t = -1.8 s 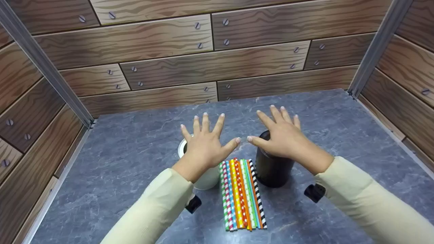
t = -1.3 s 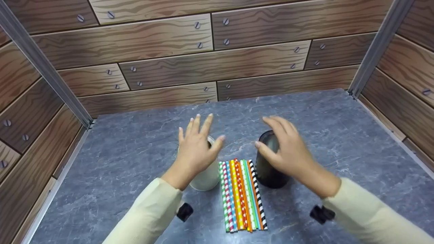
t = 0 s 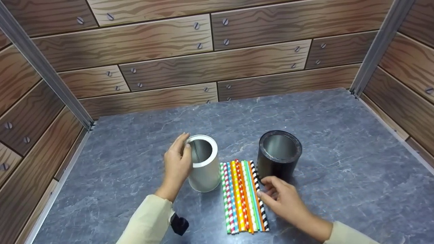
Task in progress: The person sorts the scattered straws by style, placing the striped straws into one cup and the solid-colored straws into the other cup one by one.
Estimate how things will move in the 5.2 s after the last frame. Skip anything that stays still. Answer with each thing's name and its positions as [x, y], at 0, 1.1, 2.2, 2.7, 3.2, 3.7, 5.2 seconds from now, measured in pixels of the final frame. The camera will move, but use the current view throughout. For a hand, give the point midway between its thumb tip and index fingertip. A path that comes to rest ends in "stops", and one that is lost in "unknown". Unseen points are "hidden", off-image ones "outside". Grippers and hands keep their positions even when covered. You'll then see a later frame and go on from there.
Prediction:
black and white striped straw: [259, 195] [259, 195] [258, 189] [249, 179] [239, 158] [228, 132] [212, 126]
right hand: [264, 190] [262, 198] [265, 195] [257, 184] [245, 164] [234, 144] [218, 138]

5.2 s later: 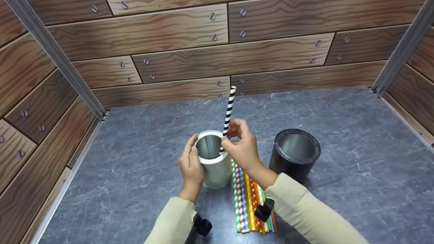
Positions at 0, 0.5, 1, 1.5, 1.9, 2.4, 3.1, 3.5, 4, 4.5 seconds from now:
black and white striped straw: [227, 122] [226, 125] [222, 143] stops
white straw with pale green pattern: [261, 197] [261, 197] [261, 197] [261, 197] [261, 197] [261, 197] [261, 197] [261, 197] [261, 197] [259, 188]
right hand: [232, 135] [231, 136] [231, 136] [230, 138] [232, 140] [246, 145] [265, 172] [266, 186] [263, 191] [258, 192]

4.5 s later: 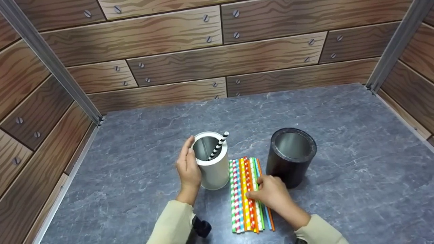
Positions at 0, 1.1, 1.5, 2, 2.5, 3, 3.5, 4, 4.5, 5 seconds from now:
white straw with pale green pattern: [256, 188] [257, 192] [256, 189] [254, 185] [253, 178] [252, 167] [250, 148] [249, 130] [249, 121] [244, 126]
right hand: [256, 192] [263, 189] [261, 186] [257, 181] [257, 175] [256, 164] [255, 148] [254, 133] [251, 128] [247, 133]

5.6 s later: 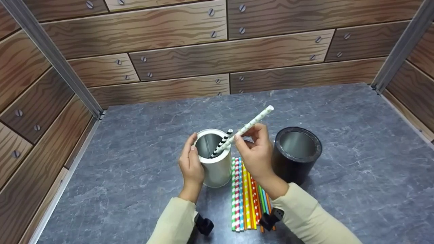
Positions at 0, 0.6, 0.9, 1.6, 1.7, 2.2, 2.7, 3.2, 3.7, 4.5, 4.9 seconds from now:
white straw with pale green pattern: [243, 131] [237, 140] [227, 145] [222, 148] stops
right hand: [247, 136] [243, 137] [241, 138] [240, 140] [241, 140] [246, 145] [251, 153] [255, 160] [256, 170] [255, 178] [253, 178]

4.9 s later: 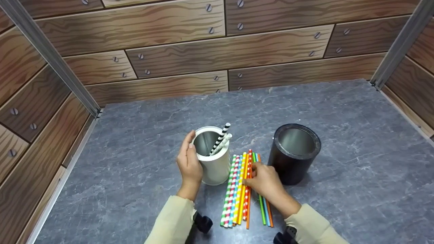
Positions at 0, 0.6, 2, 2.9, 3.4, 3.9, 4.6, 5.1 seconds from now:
red straw with white dots: [248, 185] [251, 183] [249, 180] [248, 165] [248, 159] [251, 153] [259, 133] [263, 122]
right hand: [252, 175] [255, 174] [252, 170] [256, 152] [259, 143] [262, 137] [272, 124] [278, 119]

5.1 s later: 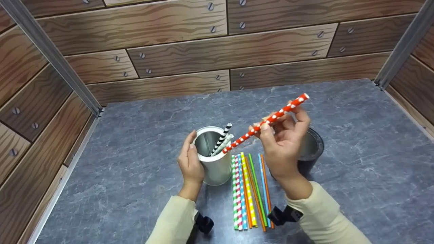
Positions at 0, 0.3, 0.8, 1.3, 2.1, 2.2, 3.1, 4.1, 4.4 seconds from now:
red straw with white dots: [265, 123] [258, 125] [250, 130] [239, 135] [225, 141] [224, 143] stops
right hand: [280, 119] [273, 121] [263, 128] [253, 133] [237, 136] [237, 136] [241, 139] [251, 156] [251, 164]

